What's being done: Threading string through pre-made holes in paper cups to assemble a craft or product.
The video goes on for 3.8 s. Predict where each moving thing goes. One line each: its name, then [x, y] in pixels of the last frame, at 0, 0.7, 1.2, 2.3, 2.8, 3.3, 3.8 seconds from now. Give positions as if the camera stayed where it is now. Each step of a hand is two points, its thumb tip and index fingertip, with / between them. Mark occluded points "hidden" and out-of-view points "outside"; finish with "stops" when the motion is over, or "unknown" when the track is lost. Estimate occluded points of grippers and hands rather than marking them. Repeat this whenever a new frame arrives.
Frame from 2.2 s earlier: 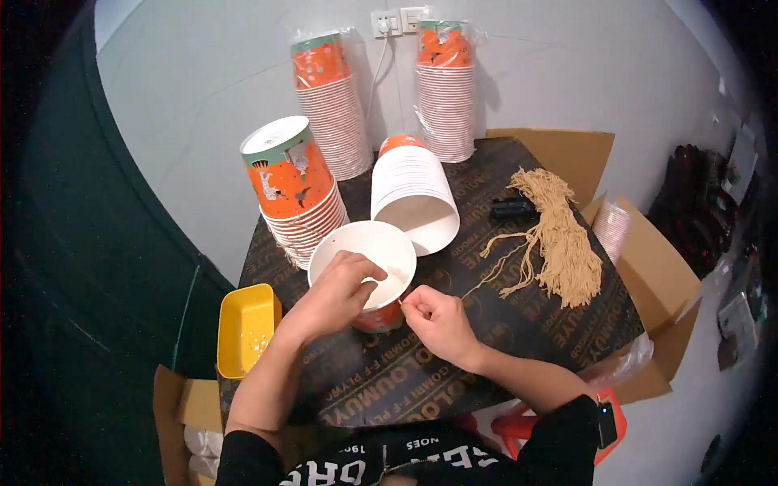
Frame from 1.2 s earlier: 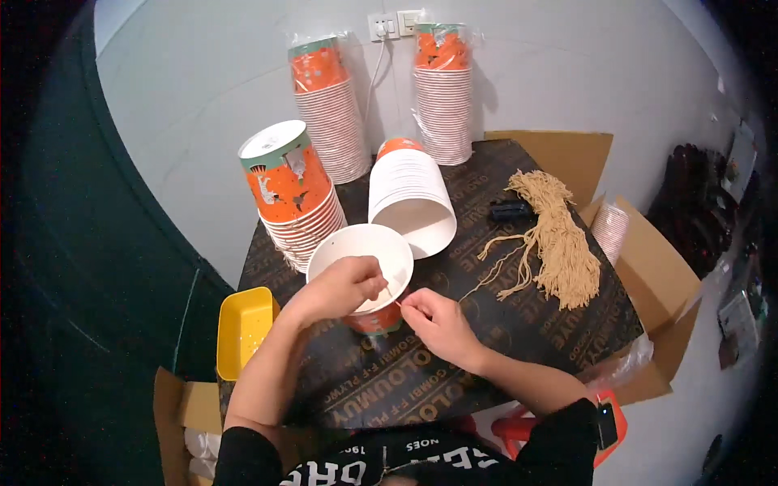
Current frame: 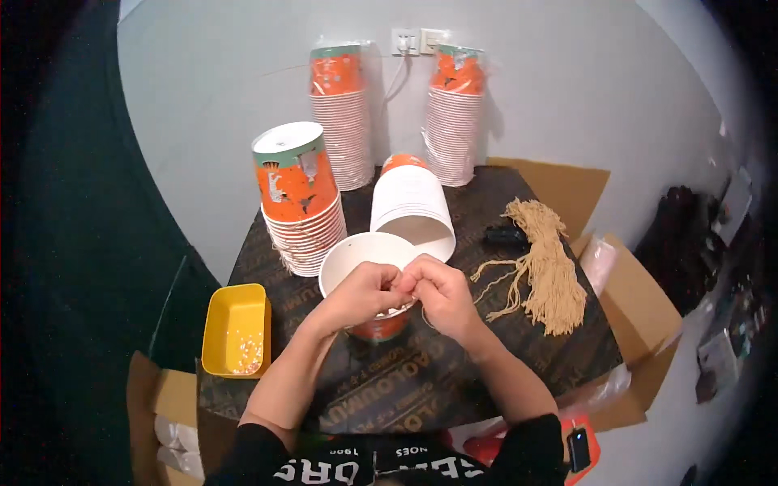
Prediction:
orange printed paper bucket: [371, 286] [370, 277] [370, 276] [375, 274] stops
piece of tan twine: [424, 316] [418, 288] [419, 286] [413, 285] [416, 289] [416, 288] [416, 280]
left hand: [411, 299]/[404, 299] [412, 283]/[407, 289] [410, 287]/[407, 291] [407, 286]/[401, 280] [411, 280]/[402, 278] [410, 283]/[403, 280] [399, 271]/[395, 276]
right hand: [422, 282]/[410, 287] [418, 291]/[414, 280] [422, 288]/[423, 285] [420, 288]/[417, 286] [420, 283]/[408, 282] [419, 283]/[413, 283] [415, 296]/[414, 294]

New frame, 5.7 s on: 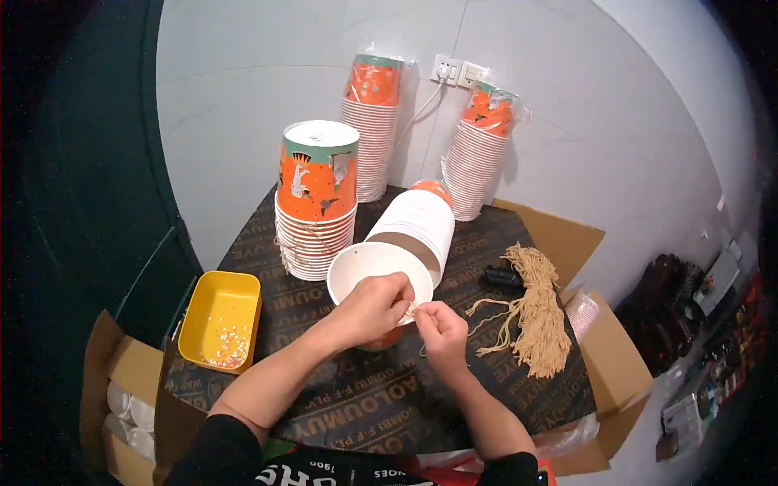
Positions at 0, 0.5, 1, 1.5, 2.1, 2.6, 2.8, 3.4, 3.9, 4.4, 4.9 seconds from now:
orange printed paper bucket: [379, 293] [379, 292] [379, 294] [377, 292] [375, 293] [415, 360] [420, 358] [373, 296] stops
piece of tan twine: [413, 312] [419, 311] [449, 315] [447, 311] [413, 330] [456, 322] [453, 313] [444, 285] [431, 285] [436, 281] [415, 281]
left hand: [406, 305]/[402, 305] [408, 308]/[406, 308] [409, 306]/[404, 306] [406, 304]/[398, 305] [415, 299]/[405, 300] [398, 316]/[414, 287] [393, 346]/[386, 334] [382, 332]/[371, 324] [441, 351]/[439, 334] [425, 337]/[411, 345] [412, 333]/[400, 335]
right hand: [417, 311]/[415, 313] [420, 309]/[412, 311] [470, 293]/[459, 299] [464, 285]/[466, 285] [424, 315]/[418, 308] [452, 305]/[455, 323] [460, 293]/[456, 307] [490, 285]/[473, 300] [505, 287]/[473, 307] [487, 286]/[468, 300] [430, 311]/[421, 296]

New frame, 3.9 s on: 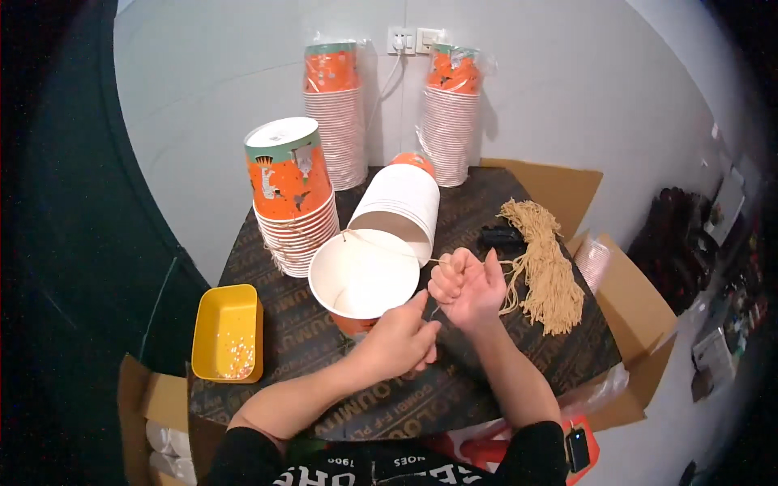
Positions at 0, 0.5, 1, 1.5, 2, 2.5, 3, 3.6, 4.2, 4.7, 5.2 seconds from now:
orange printed paper bucket: [363, 281] [362, 276] [360, 278] [371, 275] [374, 276] [368, 283] [367, 284] [361, 283] [346, 291] stops
piece of tan twine: [419, 258] [425, 253] [401, 257] [398, 261] [392, 259] [413, 266] [396, 292] [399, 277] [386, 275] stops
left hand: [441, 324]/[438, 307] [423, 313]/[411, 323] [408, 311]/[397, 315] [392, 284]/[382, 295] [347, 299]/[351, 292] [358, 297]/[356, 294] [362, 299]/[360, 296] [382, 307]/[379, 293] [384, 301]/[388, 299] stops
right hand: [497, 246]/[466, 273] [479, 249]/[462, 267] [421, 285]/[411, 271] [404, 297]/[402, 293] [416, 287]/[415, 285] [410, 299]/[412, 295] [404, 304]/[412, 303] [402, 299]/[409, 297] stops

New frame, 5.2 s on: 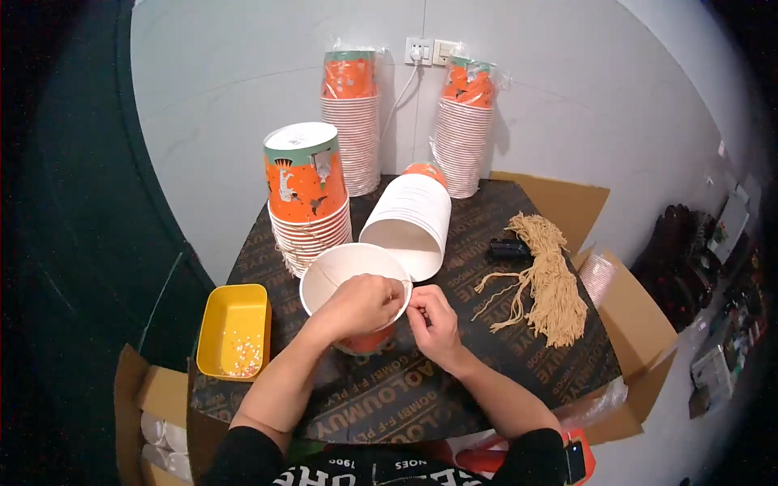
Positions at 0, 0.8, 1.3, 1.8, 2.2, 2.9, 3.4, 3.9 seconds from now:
orange printed paper bucket: [357, 298] [357, 298] [357, 297] [362, 297] [373, 298] stops
piece of tan twine: [400, 281] [405, 280] [404, 290] [418, 286] [417, 288] [430, 291] [423, 293] [417, 303]
left hand: [396, 303]/[394, 304] [400, 298]/[394, 304] [403, 299]/[398, 303] [410, 298]/[409, 304] [414, 318]/[414, 319] [422, 313]/[414, 313] [420, 312]/[414, 307] [417, 302]/[409, 302]
right hand: [408, 308]/[413, 304] [412, 309]/[413, 305] [406, 313]/[412, 312] [431, 296]/[433, 282] [422, 307]/[420, 299] [440, 292]/[440, 287] [426, 301]/[430, 299] [419, 310]/[424, 307]

